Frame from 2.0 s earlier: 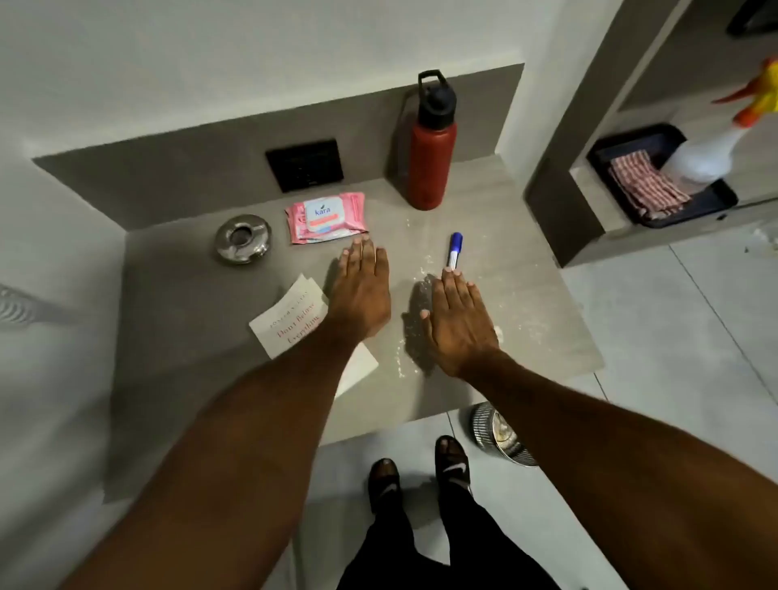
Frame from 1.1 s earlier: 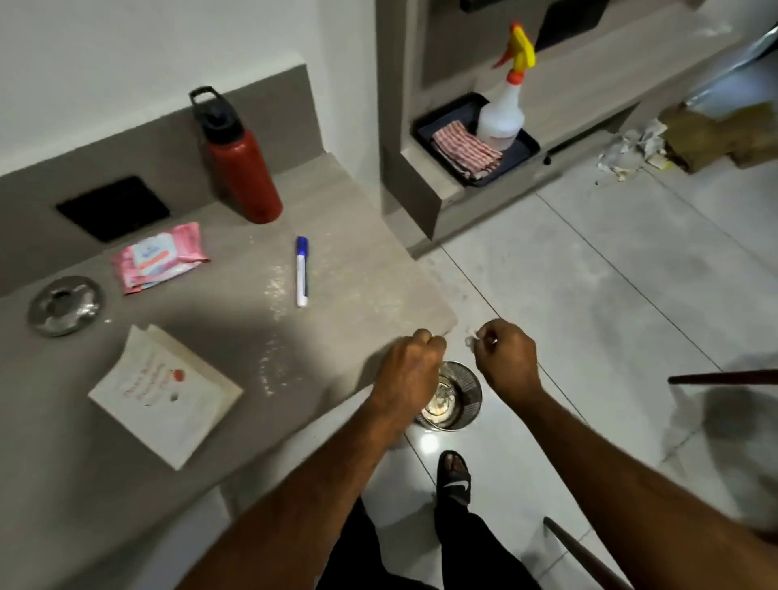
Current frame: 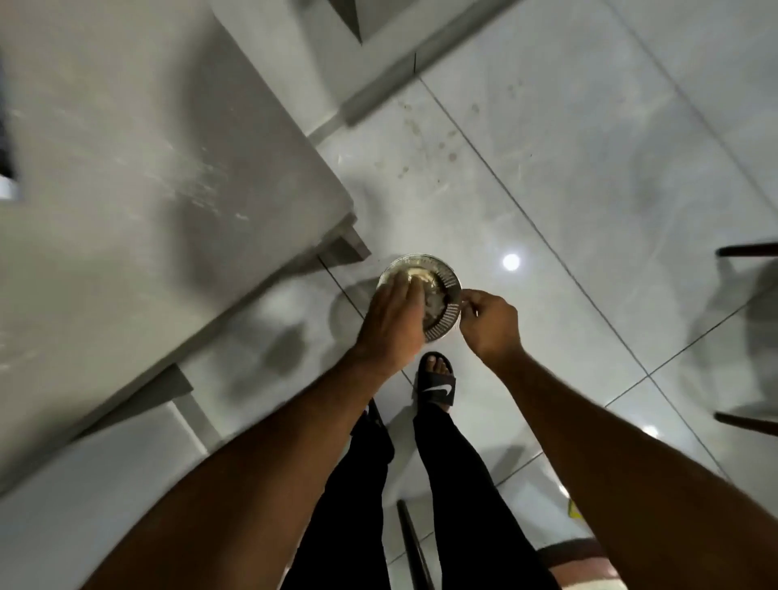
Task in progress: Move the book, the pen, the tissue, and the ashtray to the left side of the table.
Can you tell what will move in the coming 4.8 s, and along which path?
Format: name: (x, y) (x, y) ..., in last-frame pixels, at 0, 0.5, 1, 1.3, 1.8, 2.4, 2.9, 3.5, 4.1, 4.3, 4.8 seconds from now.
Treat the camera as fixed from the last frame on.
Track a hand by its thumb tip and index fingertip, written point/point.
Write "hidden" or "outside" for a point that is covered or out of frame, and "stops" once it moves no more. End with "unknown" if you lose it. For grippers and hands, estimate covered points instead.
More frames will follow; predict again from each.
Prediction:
white marker pen with blue cap: (5, 152) (5, 152) (5, 152) (5, 152) (5, 152) (5, 152) (5, 152) outside outside outside outside
left hand: (413, 317)/(413, 276) outside unknown
right hand: (466, 311)/(454, 301) outside unknown

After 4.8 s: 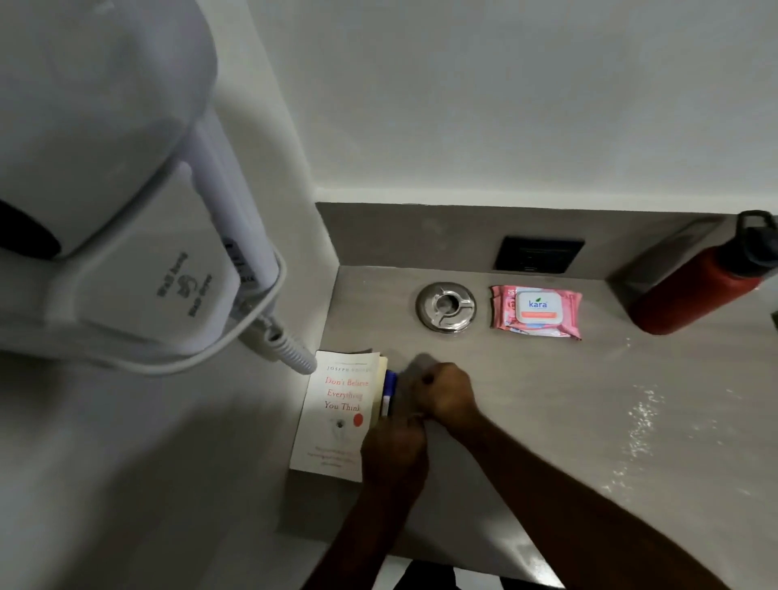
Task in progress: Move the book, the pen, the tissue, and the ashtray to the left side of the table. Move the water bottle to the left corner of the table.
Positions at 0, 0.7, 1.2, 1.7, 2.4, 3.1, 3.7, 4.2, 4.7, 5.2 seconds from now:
pink pack of wet tissues: (536, 310) (549, 303) (351, 377) (321, 414) (338, 417) stops
round steel ashtray: (445, 307) (445, 307) (445, 307) (445, 307) (450, 306) (348, 322) (362, 328) stops
red water bottle with black lid: (703, 282) (703, 282) (703, 282) (703, 282) (703, 282) (703, 282) (703, 282) (651, 256) (346, 245) (339, 248)
left hand: (421, 453)/(414, 453) (538, 304)/(527, 309) (355, 411)/(355, 418) (340, 431)/(310, 438) (435, 301)/(428, 303) (345, 329)/(342, 334) (621, 313)/(597, 276) (658, 298)/(631, 267) (370, 273)/(351, 258) (368, 284)/(350, 281)
right hand: (413, 380)/(418, 391) (572, 299)/(582, 300) (357, 357)/(366, 344) (337, 370)/(333, 354) (473, 295)/(467, 296) (362, 320)/(359, 313) (726, 268)/outside (649, 264)/(675, 225) (340, 254)/(357, 213) (366, 265)/(376, 249)

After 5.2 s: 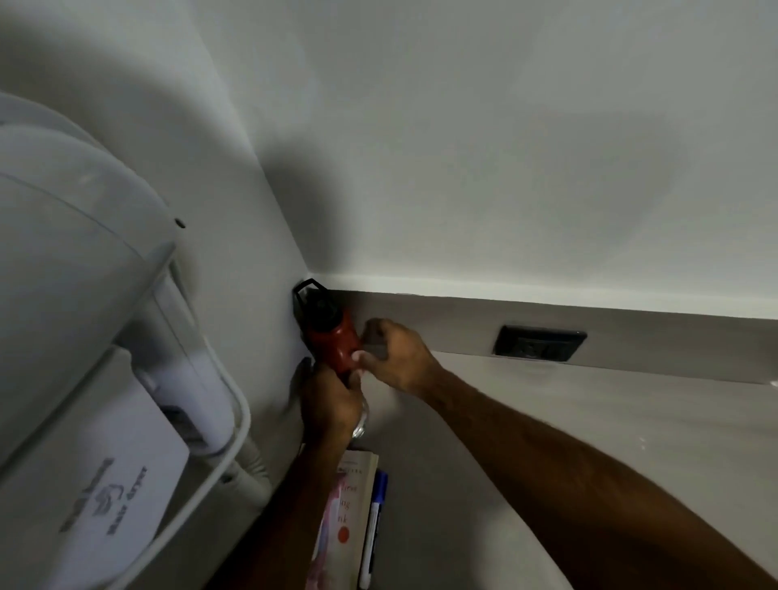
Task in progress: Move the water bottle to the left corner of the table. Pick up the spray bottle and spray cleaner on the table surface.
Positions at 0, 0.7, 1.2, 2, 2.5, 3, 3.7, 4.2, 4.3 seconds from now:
left hand: (359, 374)/(340, 369) (663, 513)/(624, 442) outside outside outside outside outside outside outside
right hand: (356, 358)/(368, 338) (740, 501)/(733, 442) outside outside outside unknown

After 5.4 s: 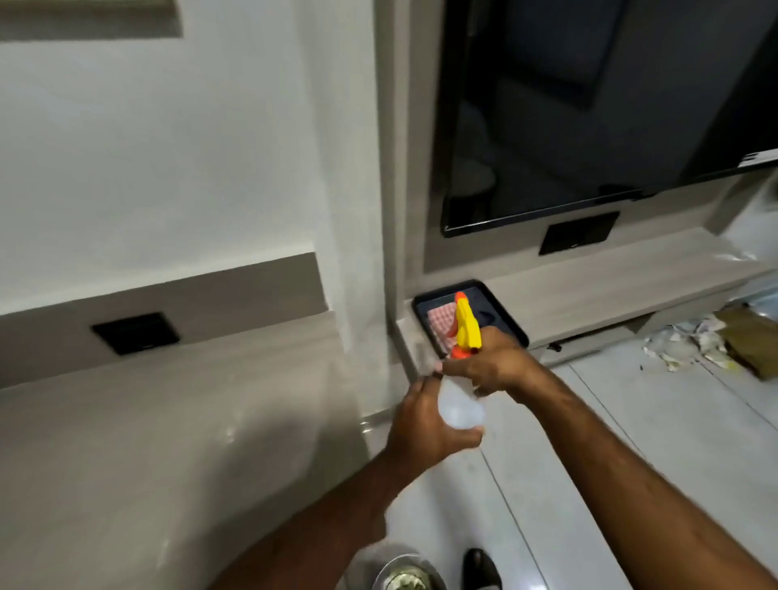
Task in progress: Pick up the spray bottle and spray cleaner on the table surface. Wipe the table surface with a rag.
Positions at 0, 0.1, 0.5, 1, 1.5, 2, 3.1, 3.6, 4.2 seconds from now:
spray bottle with yellow trigger head: (462, 380) (501, 341) (510, 307) (502, 301) stops
red and white checked rag: (442, 326) (442, 326) (442, 326) (465, 335) (425, 313) (186, 490) (206, 459) (296, 441) (318, 419)
left hand: (485, 433)/(447, 380) (524, 378)/(491, 343) (507, 331)/(499, 306) (460, 316)/(452, 313) (426, 301)/(421, 292) (73, 479)/(56, 473) (56, 575)/(52, 539) (192, 512)/(182, 477) (218, 511)/(210, 479)
right hand: (436, 368)/(455, 365) (481, 322)/(499, 324) (502, 290)/(516, 287) (502, 304)/(516, 287) (417, 307)/(430, 282) (180, 461)/(189, 447) (189, 499)/(190, 453) (288, 463)/(286, 423) (300, 453)/(308, 409)

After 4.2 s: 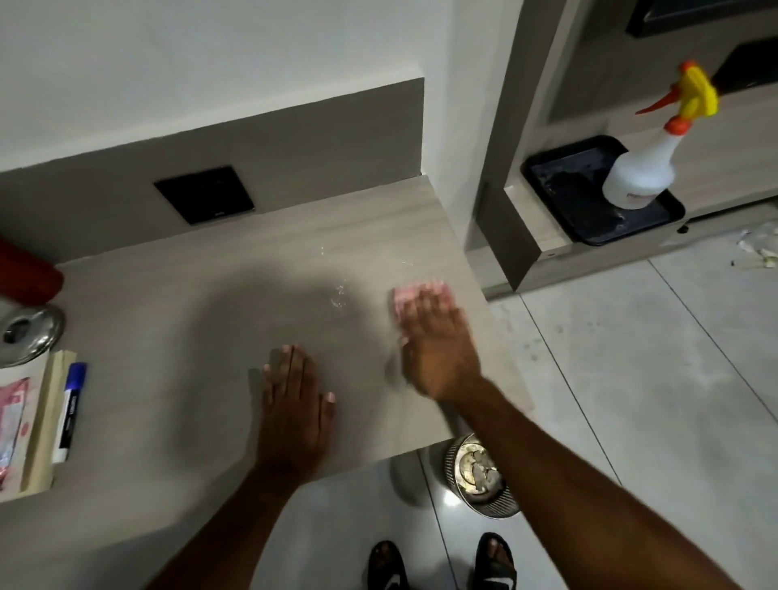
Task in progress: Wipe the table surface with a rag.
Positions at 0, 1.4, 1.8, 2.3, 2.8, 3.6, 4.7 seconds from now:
red and white checked rag: (422, 304) (299, 209) (377, 223) (449, 264) (384, 302) (251, 208) (128, 266)
left hand: (326, 397)/(308, 365) (209, 333)/(199, 318) (210, 338)/(199, 324) (316, 328)/(302, 304) (285, 339)/(267, 324) (233, 312)/(212, 292) (147, 268)/(129, 237)
right hand: (408, 341)/(411, 292) (305, 238)/(311, 201) (385, 248)/(397, 214) (437, 289)/(452, 255) (381, 340)/(381, 295) (260, 235)/(268, 206) (275, 283)/(292, 261)

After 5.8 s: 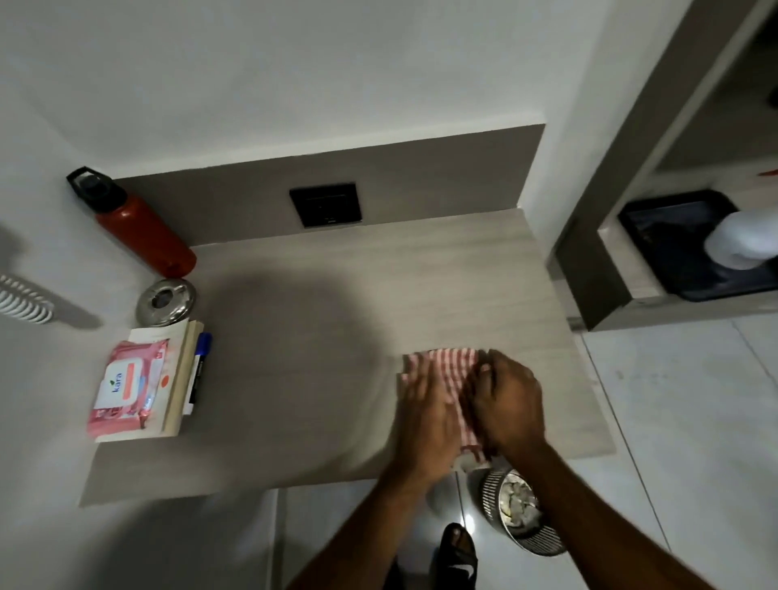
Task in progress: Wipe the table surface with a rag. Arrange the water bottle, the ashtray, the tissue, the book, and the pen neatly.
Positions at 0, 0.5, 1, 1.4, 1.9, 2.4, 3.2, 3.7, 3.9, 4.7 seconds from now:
red water bottle with black lid: (137, 228) (137, 228) (137, 228) (137, 228) (137, 228) (137, 228) (137, 228) (146, 232) (151, 234) (321, 207)
red and white checked rag: (452, 392) (515, 370) (683, 328) (686, 243) (676, 250) (683, 250) stops
left hand: (446, 399)/(433, 357) (409, 397)/(398, 369) (705, 271)/(687, 288) (705, 200)/(701, 193) (676, 232)/(677, 219) (509, 261)/(500, 227) (162, 293)/(111, 270) (142, 262)/(105, 250) (142, 245)/(118, 245) (320, 227)/(306, 219)
right hand: (485, 365)/(478, 361) (509, 392)/(537, 372) (695, 309)/(702, 284) (731, 258)/(728, 262) (710, 267)/(711, 269) (593, 273)/(606, 274) (209, 256)/(223, 206) (116, 216)/(135, 202) (99, 227)/(107, 205) (274, 184)/(305, 164)

